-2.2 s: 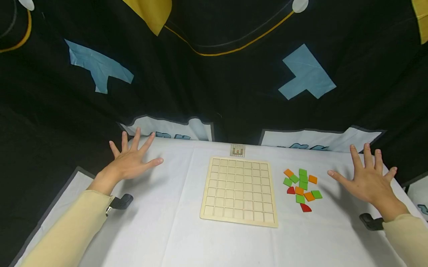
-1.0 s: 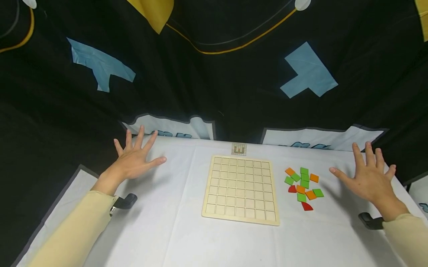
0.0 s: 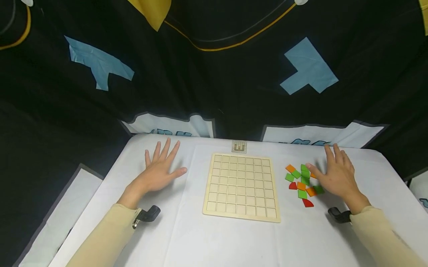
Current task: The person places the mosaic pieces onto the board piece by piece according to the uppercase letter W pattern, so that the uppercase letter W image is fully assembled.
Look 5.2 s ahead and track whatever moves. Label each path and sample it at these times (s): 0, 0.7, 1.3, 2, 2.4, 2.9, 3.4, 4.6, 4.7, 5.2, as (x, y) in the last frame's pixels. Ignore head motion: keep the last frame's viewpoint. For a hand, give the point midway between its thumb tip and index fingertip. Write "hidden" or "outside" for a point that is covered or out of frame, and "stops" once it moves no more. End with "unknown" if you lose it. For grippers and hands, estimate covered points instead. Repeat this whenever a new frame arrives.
green square mosaic tile: (304, 168) (304, 168) (304, 168) (303, 167) (303, 167) (302, 164) (301, 163) (287, 154) (284, 155) (274, 159)
left hand: (178, 155) (198, 169) (209, 184) unknown
right hand: (310, 154) (298, 163) (298, 167) (298, 168) (300, 167) (299, 164) (297, 164) (283, 156) (280, 156) (270, 159)

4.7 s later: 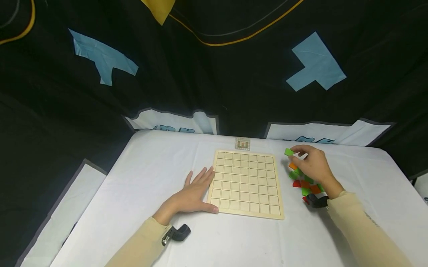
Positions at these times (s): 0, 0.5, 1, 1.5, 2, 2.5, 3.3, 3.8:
green square mosaic tile: (289, 153) (278, 157) (268, 165) (264, 172) stops
right hand: (284, 153) (274, 157) (264, 166) (260, 172) (259, 173) (258, 173) (258, 173) (262, 170)

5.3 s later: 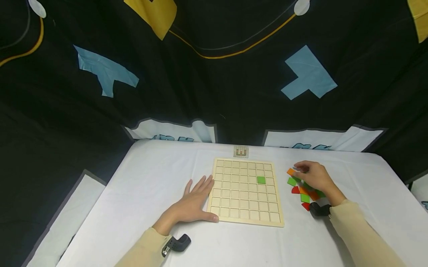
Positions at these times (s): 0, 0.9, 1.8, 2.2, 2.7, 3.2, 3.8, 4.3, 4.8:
orange square mosaic tile: (292, 172) (291, 170) (289, 169) (285, 169) (278, 172) (273, 176) (266, 182) (263, 187) (263, 188)
right hand: (287, 170) (284, 170) (283, 169) (280, 169) (272, 172) (266, 177) (260, 183) (257, 186) (257, 188)

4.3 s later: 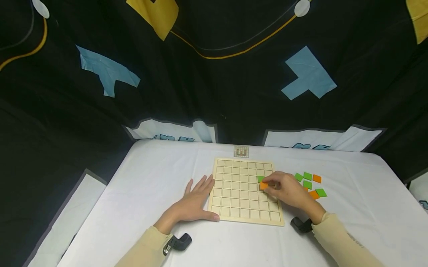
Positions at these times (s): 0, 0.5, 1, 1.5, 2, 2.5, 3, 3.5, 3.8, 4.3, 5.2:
right hand: (257, 186) (257, 187) (256, 187) (256, 187) (268, 182) (283, 182) (288, 180) (286, 181) (283, 180) (283, 179) (284, 177)

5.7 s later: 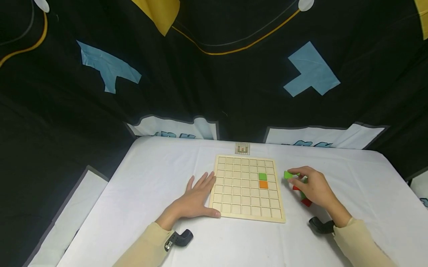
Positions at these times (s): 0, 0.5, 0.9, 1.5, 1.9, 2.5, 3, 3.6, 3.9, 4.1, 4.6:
green square mosaic tile: (288, 175) (284, 179) (277, 183) (271, 188) (269, 191) (266, 192) stops
right hand: (283, 175) (278, 179) (272, 184) (266, 188) (264, 191) (261, 192) (260, 192) (265, 189) (286, 184) (292, 186) (302, 199)

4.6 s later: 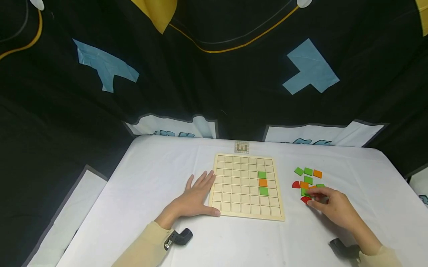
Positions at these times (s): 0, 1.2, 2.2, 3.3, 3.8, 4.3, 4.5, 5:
red quarter-circle mosaic tile: (305, 200) (302, 201) (299, 200) (300, 198) (295, 194) (281, 192) (275, 194) (267, 197)
right hand: (301, 198) (296, 199) (294, 200) (293, 199) (287, 195) (274, 194) (269, 195) (260, 198)

